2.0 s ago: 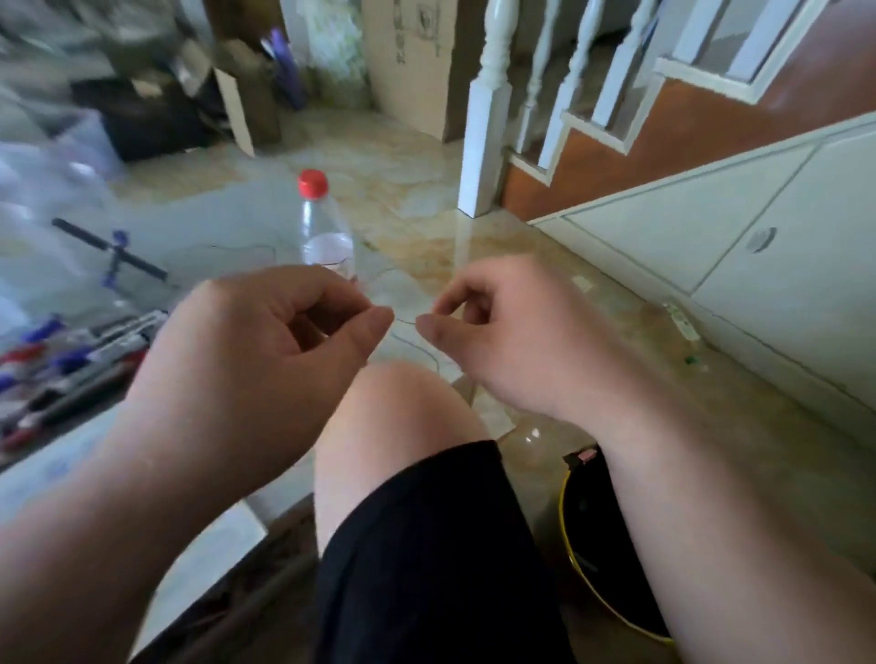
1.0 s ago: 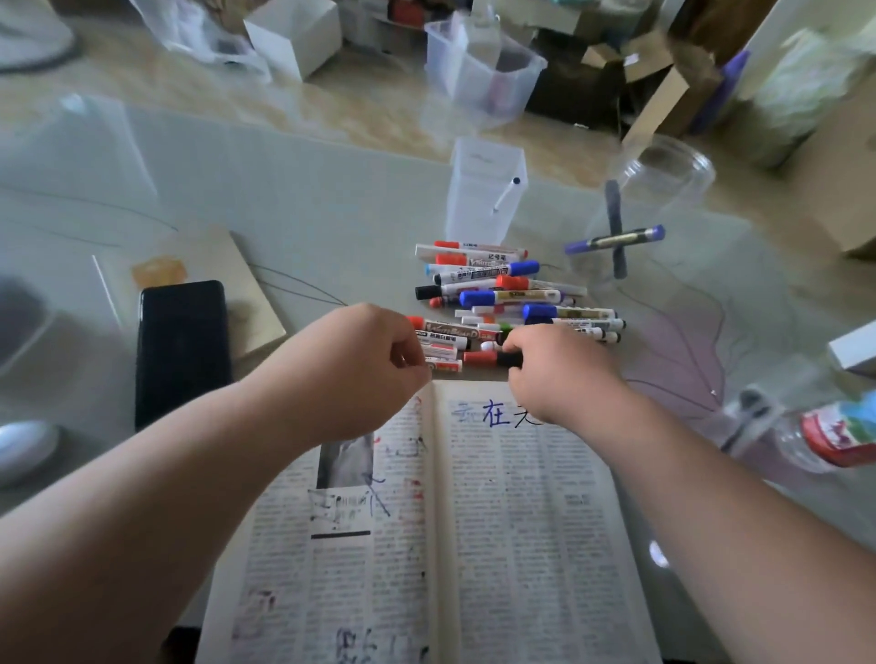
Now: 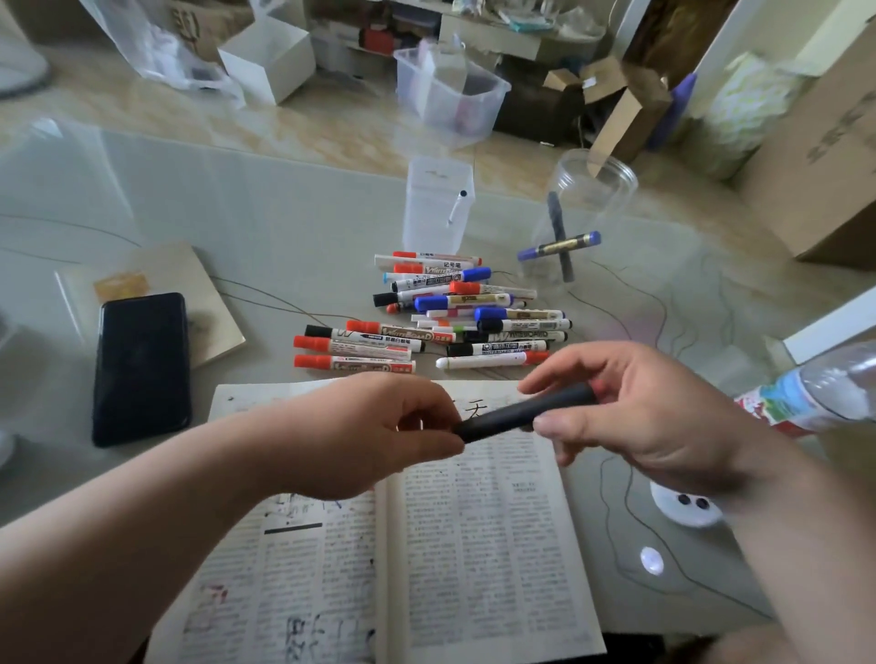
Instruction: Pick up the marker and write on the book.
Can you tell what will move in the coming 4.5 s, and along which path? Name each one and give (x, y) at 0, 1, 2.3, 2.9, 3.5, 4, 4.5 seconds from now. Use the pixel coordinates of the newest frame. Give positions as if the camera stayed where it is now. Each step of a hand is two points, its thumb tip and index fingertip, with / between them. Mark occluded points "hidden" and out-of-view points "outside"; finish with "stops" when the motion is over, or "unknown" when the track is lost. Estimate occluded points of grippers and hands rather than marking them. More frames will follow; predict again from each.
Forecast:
dark gray marker with red cap: (520, 412) (534, 366) (473, 420) (469, 420) (475, 414) (480, 421) (502, 400)
left hand: (462, 435)/(458, 440) (387, 381)/(392, 375) (429, 489)/(421, 383) (428, 487)/(420, 383) (427, 488)/(419, 384) (426, 489)/(420, 383) (425, 490)/(417, 374)
right hand: (529, 439)/(517, 399) (514, 369)/(501, 363) (437, 425)/(454, 432) (432, 428)/(444, 433) (435, 418)/(449, 426) (441, 427)/(458, 434) (466, 411)/(483, 418)

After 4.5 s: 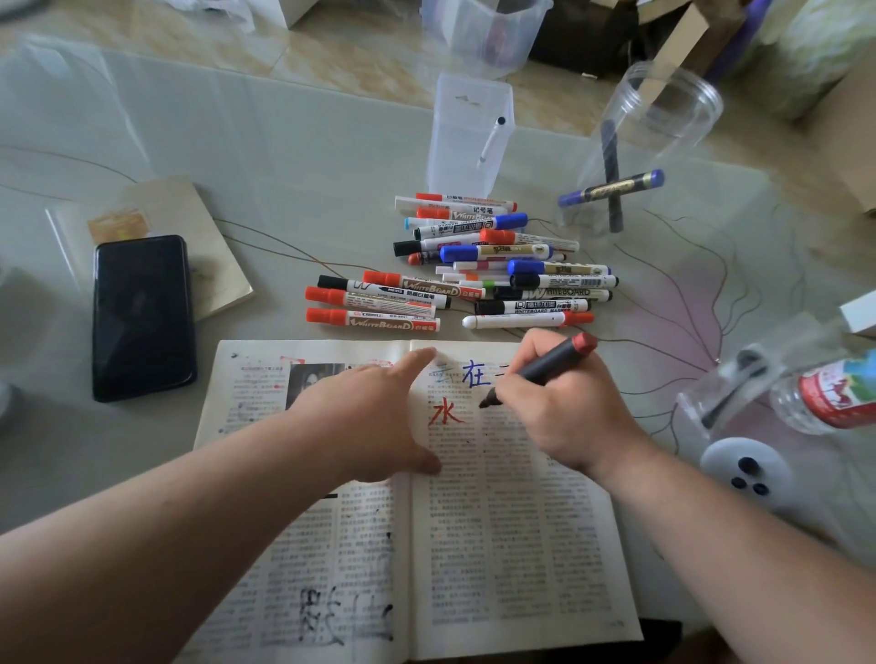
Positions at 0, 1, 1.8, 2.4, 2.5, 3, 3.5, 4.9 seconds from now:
dark gray marker with red cap: (541, 368) (599, 351) (607, 339) (501, 359) (503, 353) (640, 223) (681, 111) (618, 155)
white retractable marker with red button: (527, 320) (527, 320) (527, 320) (527, 320) (527, 320) (527, 320) (527, 320) (615, 369)
left hand: (449, 462)/(442, 334) (508, 417)/(531, 336) (514, 324)/(501, 356) (422, 260)/(432, 330) (426, 257)/(440, 326) (461, 293)/(427, 335) (470, 310)/(430, 346) (546, 427)/(536, 377)
right hand: (498, 379)/(517, 387) (543, 382)/(530, 362) (551, 365)/(523, 323) (535, 370)/(531, 389) (544, 354)/(540, 383) (691, 225)/(682, 205) (756, 54)/(757, 44) (608, 367)/(615, 370)

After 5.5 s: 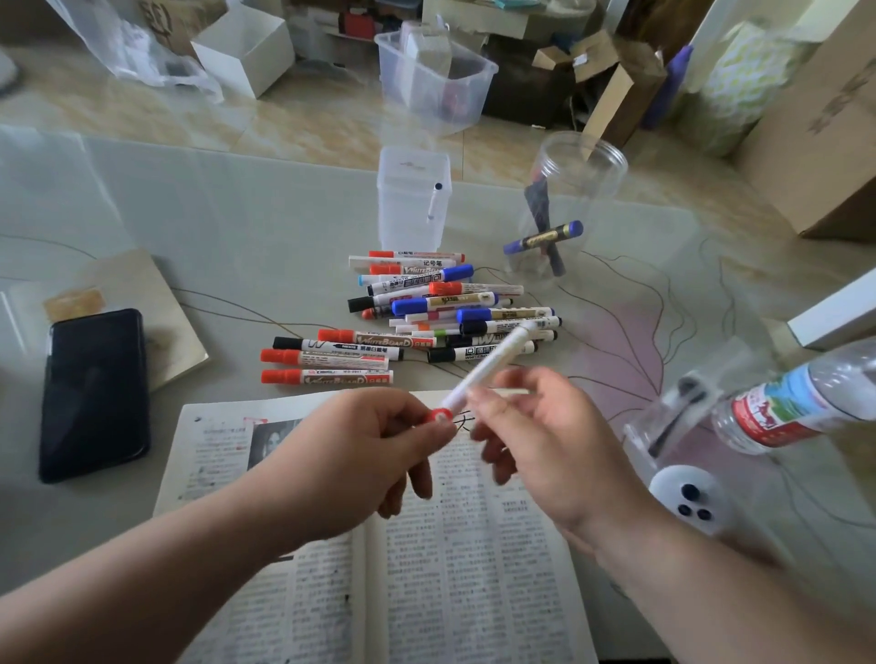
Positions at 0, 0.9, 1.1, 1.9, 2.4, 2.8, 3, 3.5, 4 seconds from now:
white retractable marker with red button: (479, 375) (562, 407) (553, 423) (536, 380) (496, 427) (488, 431) (502, 424) (491, 432) (491, 435)
left hand: (456, 417)/(447, 448) (397, 336)/(413, 427) (402, 340)/(414, 428) (411, 520)/(410, 375) (416, 547)/(409, 378) stops
right hand: (465, 392)/(483, 386) (598, 310)/(555, 354) (581, 341)/(553, 357) (479, 379)/(494, 385) (448, 440)/(465, 445) (444, 442)/(458, 447) (461, 434)/(478, 441) (446, 437)/(464, 444) (443, 447)/(462, 452)

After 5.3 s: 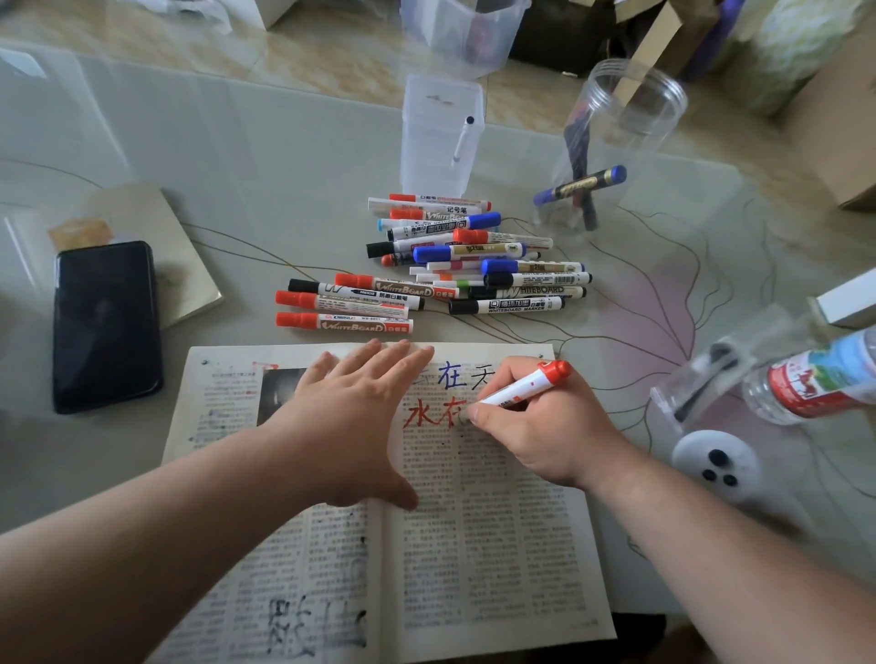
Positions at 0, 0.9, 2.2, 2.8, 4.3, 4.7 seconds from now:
white retractable marker with red button: (519, 390) (570, 352) (479, 356) (778, 6) (598, 161) (598, 161)
white marker with black cap: (506, 304) (506, 304) (506, 304) (506, 304) (482, 418) (541, 374)
left hand: (432, 497)/(429, 330) (453, 465)/(440, 309) (479, 396)/(471, 383) (431, 302)/(395, 343) (499, 437)/(507, 370) (513, 406)/(514, 417)
right hand: (464, 405)/(487, 410) (525, 352)/(542, 354) (467, 343)/(475, 362) outside (487, 409)/(480, 407) (518, 382)/(523, 387)

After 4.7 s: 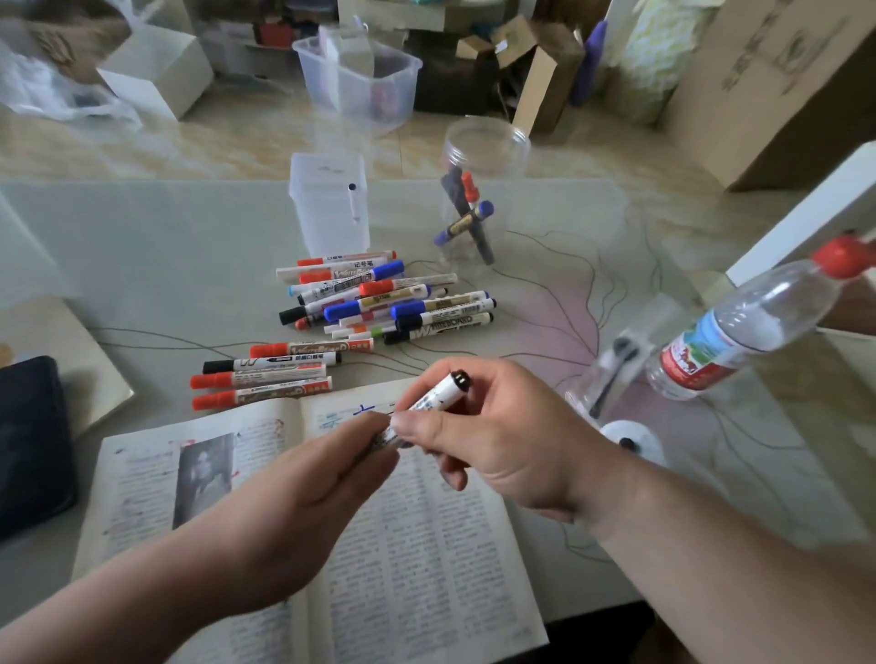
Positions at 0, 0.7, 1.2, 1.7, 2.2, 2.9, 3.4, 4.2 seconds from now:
white marker with black cap: (419, 411) (460, 378) (464, 402) (459, 406) (455, 410) (461, 410) (460, 416) (473, 375)
left hand: (396, 446)/(407, 454) (314, 453)/(350, 411) (312, 428)/(330, 375) (313, 429)/(329, 378) (314, 429)/(331, 380) (318, 427)/(336, 375) (323, 428)/(337, 368) (356, 448)/(355, 393)
right hand: (398, 423)/(405, 426) (448, 365)/(442, 379) (428, 415)/(433, 413) (417, 422)/(434, 424) (414, 430)/(429, 430) (423, 431)/(443, 431) (424, 437)/(439, 439) (422, 403)/(434, 400)

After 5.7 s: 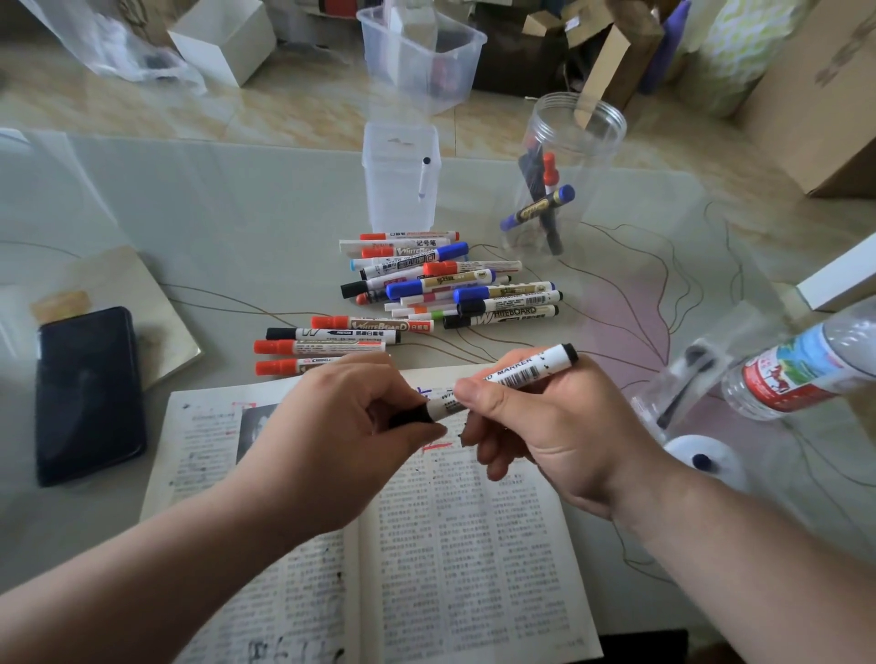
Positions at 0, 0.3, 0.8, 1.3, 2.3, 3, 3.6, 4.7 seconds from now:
white marker with black cap: (490, 385) (472, 371) (618, 97) (585, 135) (541, 186) stops
whiteboard marker with black cap: (509, 303) (509, 303) (509, 303) (509, 303) (505, 308) (494, 293) (449, 458) (496, 384)
open book: (364, 520) (364, 520) (364, 520) (364, 520) (364, 520) (386, 521) (394, 511) (394, 511)
left hand: (440, 427)/(426, 418) (446, 410)/(426, 394) (417, 382)/(405, 407) (415, 378)/(403, 407) (408, 410)/(383, 429) (424, 511)/(376, 451) (449, 437)/(435, 460) (425, 412)/(425, 401)
right hand: (461, 387)/(464, 408) (474, 361)/(483, 371) (624, 72)/(620, 96) (578, 131)/(601, 113) (501, 319)/(489, 293) (479, 294)/(475, 278) (433, 458)/(471, 490) (497, 333)/(485, 380)

